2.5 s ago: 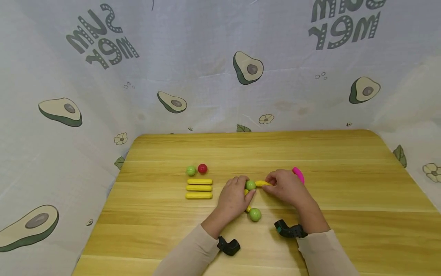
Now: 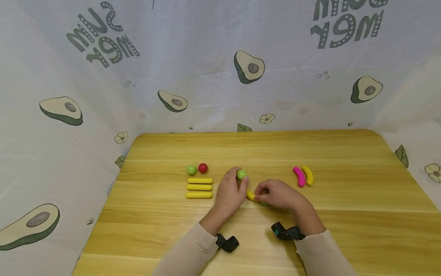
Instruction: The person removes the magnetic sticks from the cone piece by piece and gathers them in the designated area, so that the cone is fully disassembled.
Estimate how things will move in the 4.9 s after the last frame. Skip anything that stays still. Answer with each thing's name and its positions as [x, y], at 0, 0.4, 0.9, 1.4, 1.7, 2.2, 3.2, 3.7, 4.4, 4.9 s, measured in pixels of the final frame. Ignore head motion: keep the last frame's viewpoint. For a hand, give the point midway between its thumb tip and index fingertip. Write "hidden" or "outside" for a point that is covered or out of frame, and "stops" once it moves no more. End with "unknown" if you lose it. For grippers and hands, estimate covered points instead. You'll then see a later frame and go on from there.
green magnetic ball: [241, 175] [221, 166] [216, 169] [216, 167] [216, 167] [216, 167] [221, 167] [178, 159] [181, 167] [179, 166]
left hand: [252, 173] [232, 166] [226, 169] [224, 168] [225, 167] [224, 168] [231, 167] [187, 157] [189, 166] [189, 166]

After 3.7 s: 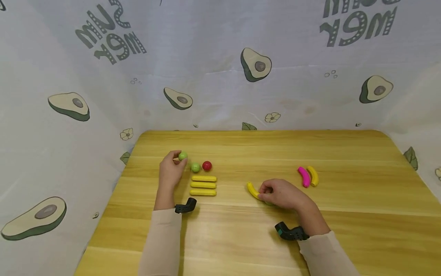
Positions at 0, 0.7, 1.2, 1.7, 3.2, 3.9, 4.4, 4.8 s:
yellow curved magnetic stick: [253, 191] [253, 191] [253, 191] hidden [260, 187] [261, 189] [259, 182] [274, 173]
green magnetic ball: hidden hidden hidden hidden [267, 202] [252, 197] stops
left hand: [192, 155] [193, 164] [193, 164] [194, 164] [216, 157] [265, 199] [260, 196] [260, 198]

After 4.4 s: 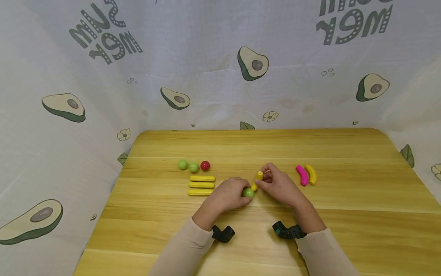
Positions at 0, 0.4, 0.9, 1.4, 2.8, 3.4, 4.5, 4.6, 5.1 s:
yellow curved magnetic stick: [257, 182] [272, 172] [293, 173] [292, 172] [287, 171] [287, 171] [293, 177] stops
green magnetic ball: [248, 193] [248, 195] [249, 192] [247, 188] [190, 157] stops
left hand: [259, 195] [258, 197] [259, 195] [258, 189] [198, 155] [197, 155] [181, 150] [177, 153] [164, 160]
right hand: [267, 179] [279, 171] [301, 175] [300, 174] [298, 171] [298, 171] [327, 162] [341, 158] [383, 149]

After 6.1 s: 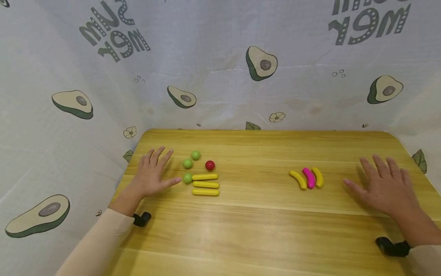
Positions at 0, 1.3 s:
green magnetic ball: [187, 179] [205, 178]
yellow straight magnetic stick: [205, 177] [225, 180]
left hand: [182, 165] [213, 178]
right hand: [367, 169] [238, 182]

